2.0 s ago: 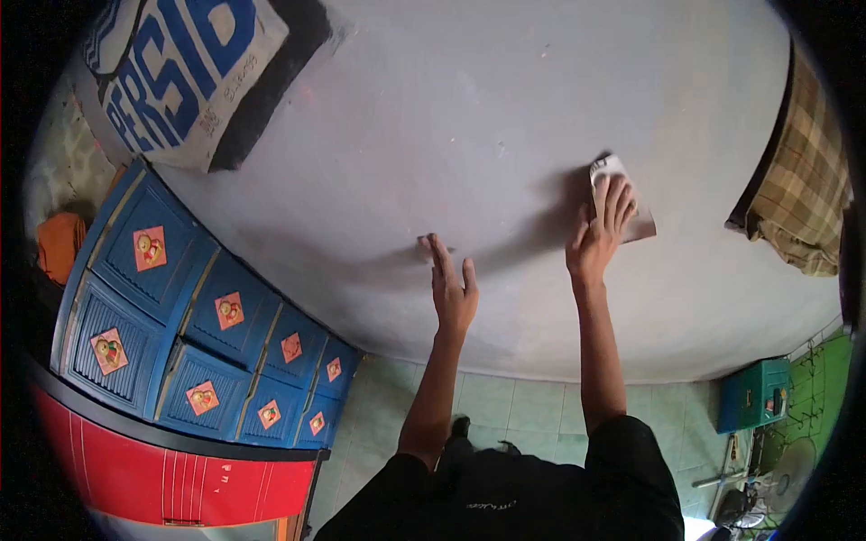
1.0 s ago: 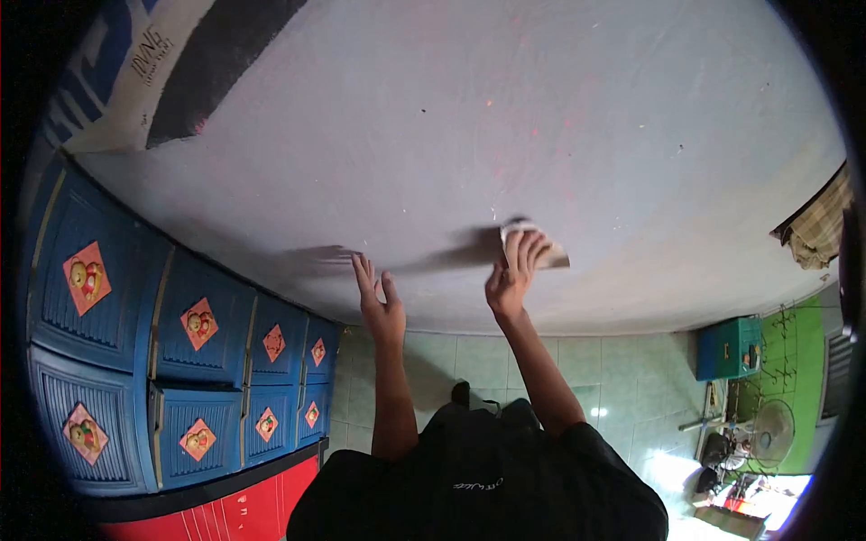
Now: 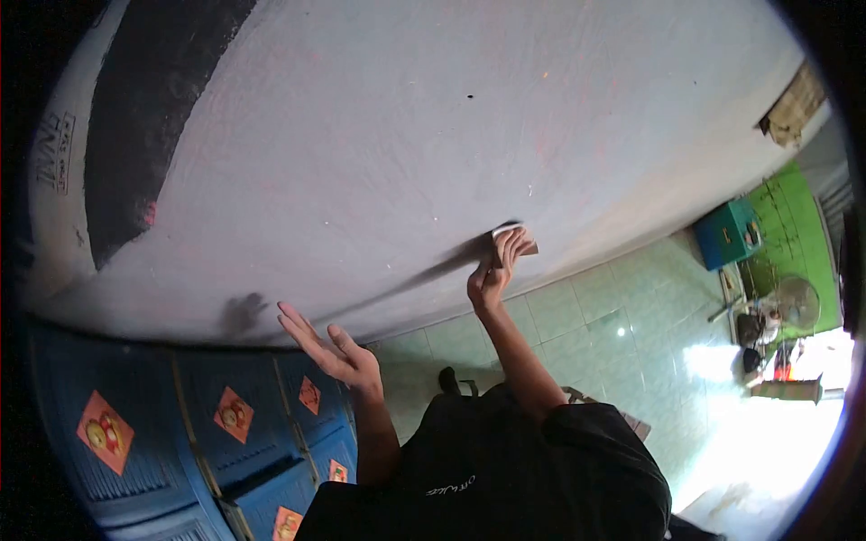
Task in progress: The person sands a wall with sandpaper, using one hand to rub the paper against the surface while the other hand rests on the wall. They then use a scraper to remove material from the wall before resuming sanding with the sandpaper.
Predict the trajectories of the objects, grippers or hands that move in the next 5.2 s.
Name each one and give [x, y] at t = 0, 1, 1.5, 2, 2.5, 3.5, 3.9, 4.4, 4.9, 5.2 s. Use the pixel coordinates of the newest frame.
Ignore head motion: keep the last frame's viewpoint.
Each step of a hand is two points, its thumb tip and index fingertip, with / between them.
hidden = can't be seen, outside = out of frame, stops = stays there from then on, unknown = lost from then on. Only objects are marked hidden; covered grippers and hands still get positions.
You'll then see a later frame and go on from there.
folded sheet of sandpaper: [513, 242] [505, 236] [498, 252] [504, 223] [477, 233] [483, 208] [472, 222] [508, 193] [521, 216] [579, 203]
left hand: [333, 321]/[282, 312] [325, 307]/[278, 288] [323, 309]/[276, 288] [325, 307]/[278, 287] [322, 308]/[275, 288] [321, 318]/[273, 292] [320, 317]/[272, 292] [323, 320]/[275, 296] [351, 311]/[298, 294] [411, 302]/[374, 279]
right hand: [487, 245]/[502, 219] [484, 239]/[497, 212] [483, 252]/[493, 229] [483, 235]/[500, 206] [458, 237]/[470, 205] [460, 218]/[476, 187] [451, 235]/[462, 204] [462, 229]/[475, 198] [491, 228]/[510, 203] [554, 210]/[573, 185]

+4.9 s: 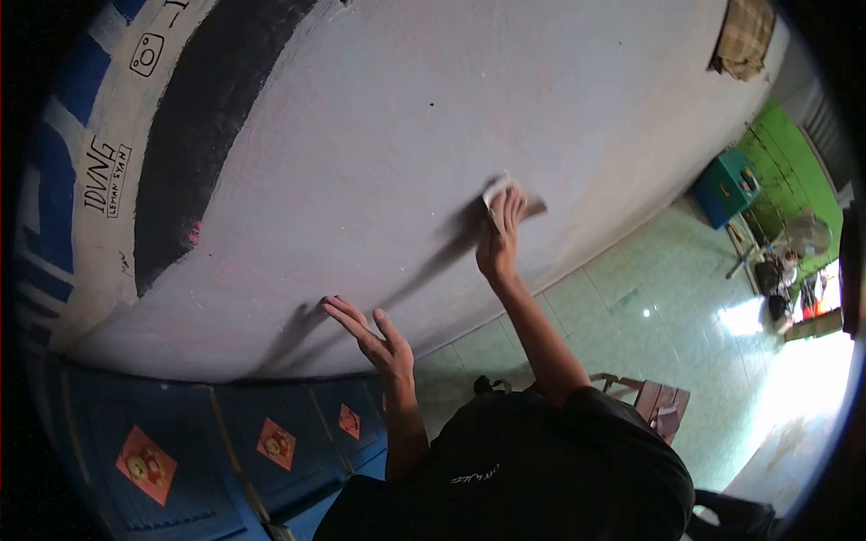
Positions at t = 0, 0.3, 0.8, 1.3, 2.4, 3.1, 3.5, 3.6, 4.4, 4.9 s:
folded sheet of sandpaper: [510, 203] [560, 180] [598, 159] [600, 171] [635, 124] [621, 153] [637, 134] [596, 200] [535, 255] [522, 256]
left hand: [375, 309]/[326, 302] [426, 293]/[391, 278] [476, 279]/[446, 267] [487, 286]/[459, 274] [525, 247]/[479, 240] [530, 232]/[480, 229] [525, 237]/[474, 236] [525, 236]/[473, 237] [510, 253]/[464, 252] [514, 302]/[487, 295]
right hand: [487, 219]/[497, 193] [538, 192]/[550, 166] [577, 173]/[586, 145] [590, 178]/[592, 158] [618, 140]/[625, 114] [609, 158]/[612, 134] [624, 144]/[630, 127] [601, 193]/[591, 186] [549, 232]/[534, 228] [539, 241]/[524, 235]

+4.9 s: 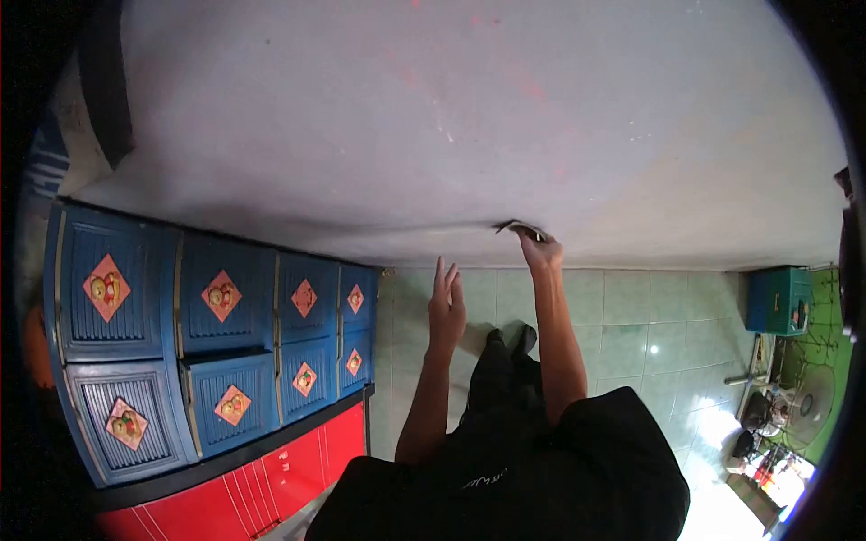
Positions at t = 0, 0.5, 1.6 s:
folded sheet of sandpaper: [522, 229] [516, 232] [481, 241]
left hand: [456, 275]/[438, 253] [352, 182]/[312, 158] [392, 184]/[394, 152]
right hand: [548, 223]/[536, 208] [540, 222]/[529, 209] [510, 227]/[502, 212]

